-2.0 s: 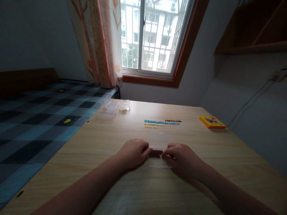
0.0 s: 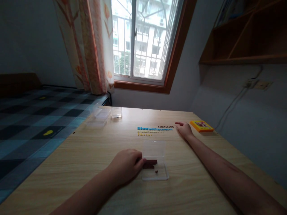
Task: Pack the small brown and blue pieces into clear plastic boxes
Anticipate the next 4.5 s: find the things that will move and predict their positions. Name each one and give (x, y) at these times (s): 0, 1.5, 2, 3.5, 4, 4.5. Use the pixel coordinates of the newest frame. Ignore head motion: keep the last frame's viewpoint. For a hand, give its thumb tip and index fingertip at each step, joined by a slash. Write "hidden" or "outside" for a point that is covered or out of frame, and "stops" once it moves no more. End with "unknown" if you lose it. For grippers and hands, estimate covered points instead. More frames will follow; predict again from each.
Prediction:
small brown piece: (175, 124) (175, 126) (180, 126) (157, 170) stops
right hand: (175, 124)/(176, 122) (176, 126)/(177, 124) (180, 130)/(179, 129) (165, 170)/(161, 175) (166, 167)/(163, 171) (166, 167)/(165, 172)

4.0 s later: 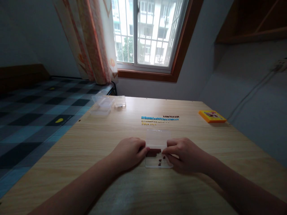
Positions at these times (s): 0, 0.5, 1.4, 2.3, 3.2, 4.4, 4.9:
right hand: (170, 156)/(166, 160) (169, 156)/(168, 161) (166, 160)/(159, 162) (168, 161)/(163, 165) (169, 156)/(164, 158) (169, 157)/(168, 161) (169, 157)/(168, 162)

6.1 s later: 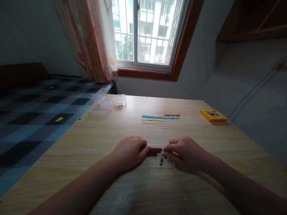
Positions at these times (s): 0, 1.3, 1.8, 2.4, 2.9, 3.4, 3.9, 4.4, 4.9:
right hand: (170, 154)/(169, 158) (170, 156)/(170, 160) (169, 155)/(168, 159) (173, 157)/(170, 161) (172, 163)/(170, 168) (171, 161)/(168, 164) (169, 157)/(166, 163) (166, 156)/(164, 160) (168, 159)/(161, 161)

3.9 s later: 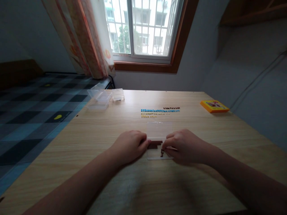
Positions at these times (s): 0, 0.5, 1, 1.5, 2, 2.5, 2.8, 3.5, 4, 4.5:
right hand: (169, 149)/(166, 154) (165, 148)/(164, 152) (168, 151)/(161, 153) (170, 150)/(162, 153) (168, 151)/(162, 154) (168, 151)/(160, 154) (170, 151)/(162, 154) (173, 153)/(164, 158) (168, 154)/(162, 157) (166, 151)/(162, 155)

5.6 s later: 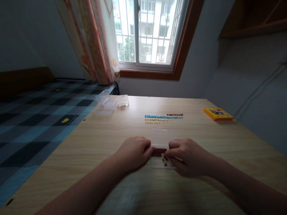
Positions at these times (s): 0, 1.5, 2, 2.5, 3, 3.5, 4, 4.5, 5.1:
right hand: (172, 159)/(167, 162) (171, 158)/(168, 162) (173, 161)/(171, 166) (172, 157)/(167, 162) (169, 160)/(167, 164) (173, 155)/(172, 159) (173, 157)/(170, 162) (171, 158)/(169, 163) (172, 157)/(172, 162)

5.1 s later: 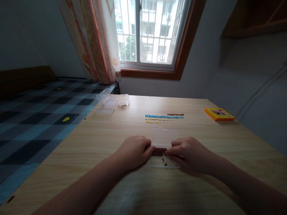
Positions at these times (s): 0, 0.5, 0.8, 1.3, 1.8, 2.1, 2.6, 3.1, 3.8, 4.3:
left hand: (154, 148)/(147, 154) (153, 148)/(147, 154) (153, 148)/(147, 154) (154, 148)/(147, 154) (153, 149)/(146, 158) (154, 151)/(145, 161) stops
right hand: (172, 157)/(172, 162) (172, 156)/(171, 161) (171, 158)/(173, 163) (172, 156)/(171, 161) (178, 155)/(177, 160) (178, 160)/(178, 166) (176, 170)/(174, 173) (174, 160)/(170, 164) stops

